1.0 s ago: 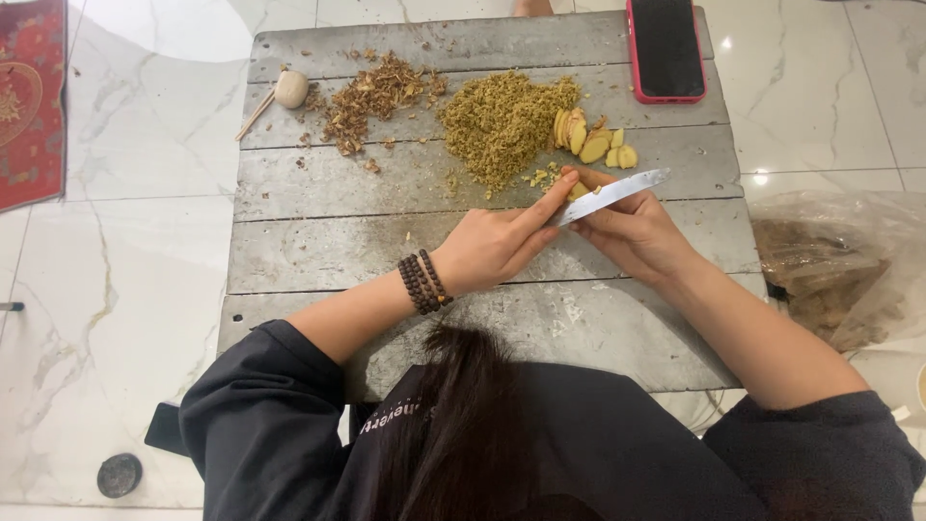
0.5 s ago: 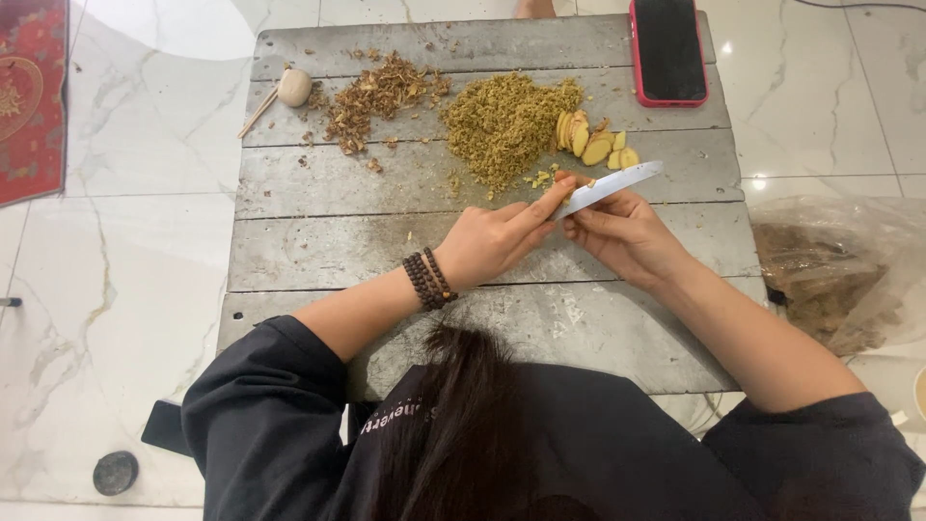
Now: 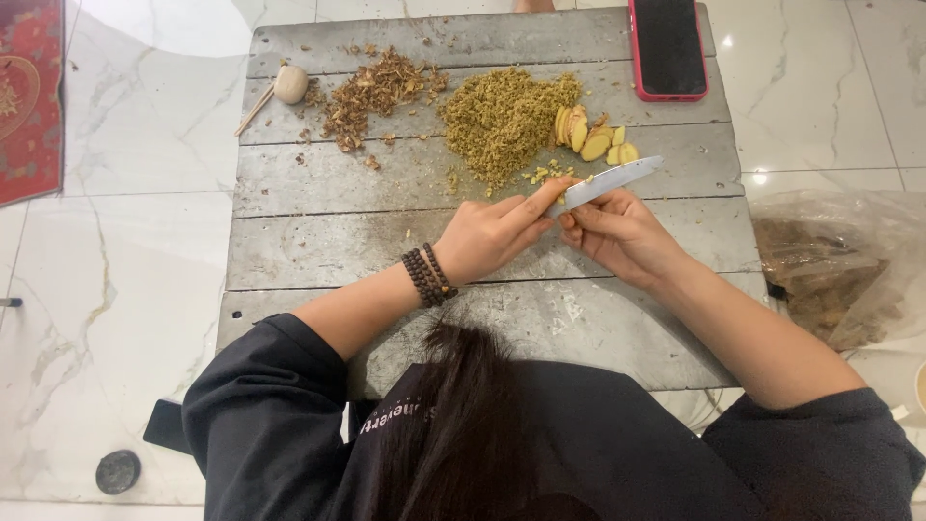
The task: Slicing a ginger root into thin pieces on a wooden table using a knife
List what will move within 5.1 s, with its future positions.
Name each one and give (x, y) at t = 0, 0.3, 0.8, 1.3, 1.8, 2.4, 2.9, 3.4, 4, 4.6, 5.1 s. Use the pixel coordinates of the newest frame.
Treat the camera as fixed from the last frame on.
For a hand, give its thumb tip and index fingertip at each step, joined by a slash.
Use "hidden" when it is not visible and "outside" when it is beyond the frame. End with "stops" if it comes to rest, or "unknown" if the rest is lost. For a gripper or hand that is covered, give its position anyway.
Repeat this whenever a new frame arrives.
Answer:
knife with yellow handle: (574, 197) (575, 209) (577, 218) (573, 201) (582, 214) (582, 212) (584, 218) (583, 219) (583, 216) stops
left hand: (544, 223)/(567, 180) (549, 234)/(573, 181) (549, 237)/(577, 192) (542, 227)/(567, 183) (550, 239)/(575, 188) (550, 235)/(577, 191) (556, 243)/(584, 189) (550, 238)/(579, 190) (550, 237)/(579, 195) (552, 241)/(579, 195) (549, 237)/(573, 184)
right hand: (574, 209)/(561, 194) (581, 215)/(562, 180) (579, 217)/(559, 177) (584, 200)/(564, 171) (578, 212)/(565, 177) (579, 215)/(564, 179) (575, 217)/(555, 173) (577, 219)/(561, 189) (576, 221)/(563, 191) (574, 227)/(560, 185) (574, 221)/(561, 182)

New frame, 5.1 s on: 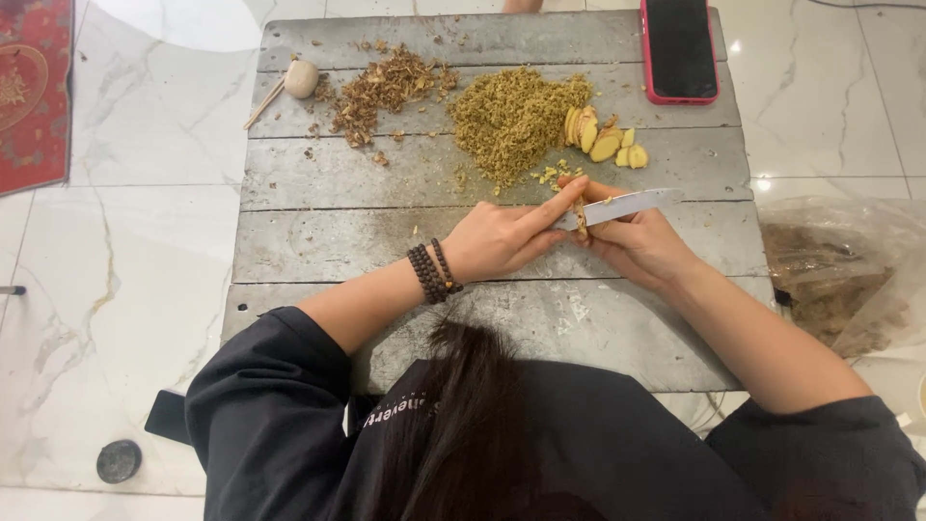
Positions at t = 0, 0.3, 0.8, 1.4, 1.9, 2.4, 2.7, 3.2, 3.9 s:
knife with yellow handle: (587, 214) (590, 215) (589, 216) (584, 226) (585, 217) (583, 221) (580, 221) (572, 160) (419, 104)
left hand: (559, 237)/(584, 185) (561, 239)/(587, 192) (553, 237)/(578, 181) (555, 243)/(583, 190) (555, 239)/(583, 190) (553, 239)/(578, 182) (553, 239)/(581, 185) (542, 195)/(559, 159) (414, 82)/(441, 139)
right hand: (583, 222)/(570, 183) (584, 224)/(570, 184) (584, 224)/(576, 184) (582, 223)/(571, 190) (588, 224)/(576, 188) (585, 222)/(576, 183) (586, 222)/(586, 192) (584, 210)/(579, 192) (599, 201)/(591, 181)

